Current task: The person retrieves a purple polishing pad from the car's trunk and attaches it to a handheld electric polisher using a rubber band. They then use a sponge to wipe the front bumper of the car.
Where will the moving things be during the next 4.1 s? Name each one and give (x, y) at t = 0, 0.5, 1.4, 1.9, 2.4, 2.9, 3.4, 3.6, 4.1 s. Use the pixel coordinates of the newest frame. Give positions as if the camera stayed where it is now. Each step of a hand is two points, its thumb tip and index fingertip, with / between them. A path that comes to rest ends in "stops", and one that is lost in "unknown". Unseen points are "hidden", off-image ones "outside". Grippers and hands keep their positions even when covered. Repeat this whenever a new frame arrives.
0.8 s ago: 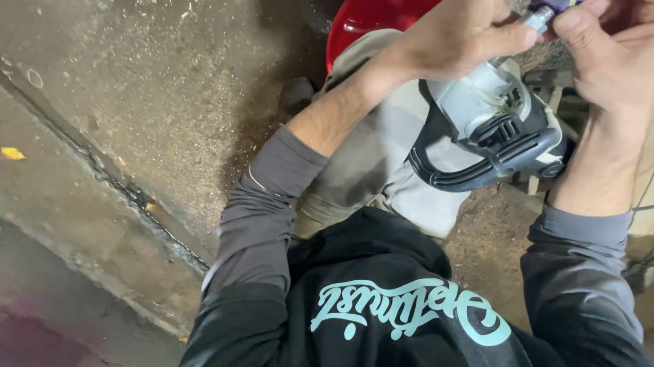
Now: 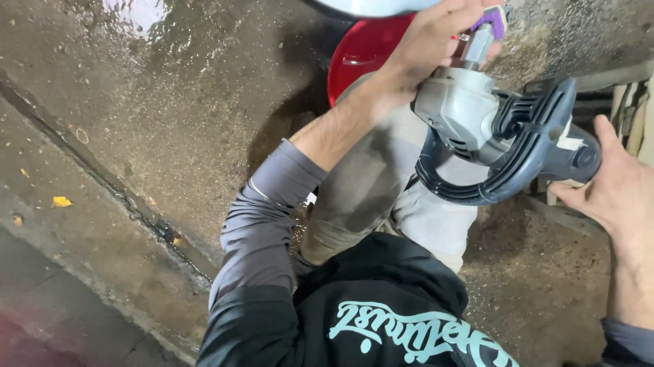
gray and black electric polisher: (499, 133) (502, 127) (497, 130) (498, 134) (495, 138) (494, 139) (490, 136) (488, 138) (484, 140)
small purple polishing pad: (493, 20) (491, 12) (484, 15) (488, 17) (489, 23) (488, 24) (486, 24) (485, 27) (484, 35)
left hand: (483, 7)/(494, 13) (479, 1)/(497, 1) (474, 4)/(489, 7) (477, 10)/(492, 12) (478, 13)/(493, 19) (478, 15)/(492, 18) (475, 9)/(490, 24) (474, 13)/(492, 23) (471, 20)/(478, 42)
right hand: (552, 187)/(591, 125) (554, 177)/(608, 143) (570, 174)/(585, 145) (569, 176)/(593, 132) (577, 167)/(589, 145) (571, 174)/(592, 138) (570, 164)/(594, 130) (564, 170)/(586, 140) (558, 170)/(587, 141)

